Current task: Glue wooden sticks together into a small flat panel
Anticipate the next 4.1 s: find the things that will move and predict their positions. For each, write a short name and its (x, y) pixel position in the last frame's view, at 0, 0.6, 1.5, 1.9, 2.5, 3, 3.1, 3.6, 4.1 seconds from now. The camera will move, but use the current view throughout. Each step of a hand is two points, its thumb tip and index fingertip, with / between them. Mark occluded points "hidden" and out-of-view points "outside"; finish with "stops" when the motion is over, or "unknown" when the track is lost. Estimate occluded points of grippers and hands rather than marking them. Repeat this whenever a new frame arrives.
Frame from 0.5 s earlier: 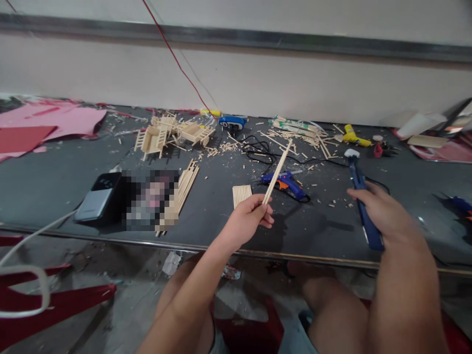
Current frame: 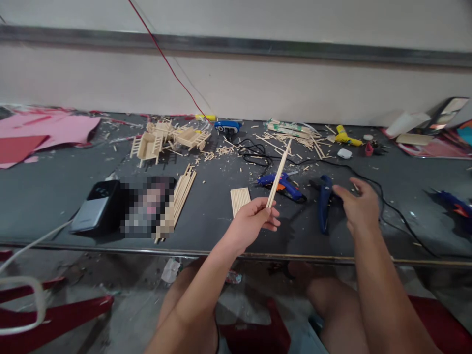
pair of long wooden sticks: (278, 178) (291, 190) (283, 197) (283, 197) (282, 197) (283, 201) (283, 202) stops
left hand: (270, 208)/(276, 205) (285, 219)/(292, 219) (282, 218)/(286, 221) (281, 218)/(287, 222) (279, 220)/(285, 226) (282, 218)/(289, 224) stops
right hand: (342, 181)/(355, 176) (287, 193)/(285, 191) (280, 197)/(277, 197) (280, 197)/(278, 196) (280, 197)/(277, 198) (279, 202)/(277, 200) stops

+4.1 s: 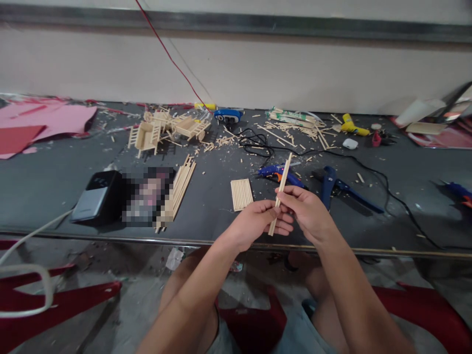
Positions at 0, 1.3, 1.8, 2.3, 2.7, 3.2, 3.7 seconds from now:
pair of long wooden sticks: (280, 194) (278, 180) (280, 181) (280, 192) (283, 200) (280, 199) (274, 193)
dark blue cutting pliers: (341, 187) (340, 188) (351, 193) (350, 203) (343, 205) (338, 203) (327, 191)
left hand: (282, 208)/(289, 214) (276, 202)/(279, 207) (279, 205)/(280, 208) (276, 212)/(274, 220) (277, 218)/(275, 227) (274, 217)/(272, 226) (269, 212)/(269, 221)
right hand: (278, 193)/(275, 193) (327, 190)/(347, 179) (341, 198)/(347, 186) (342, 213)/(326, 202) (335, 212)/(321, 200) (327, 210)/(323, 207) (316, 195)/(327, 201)

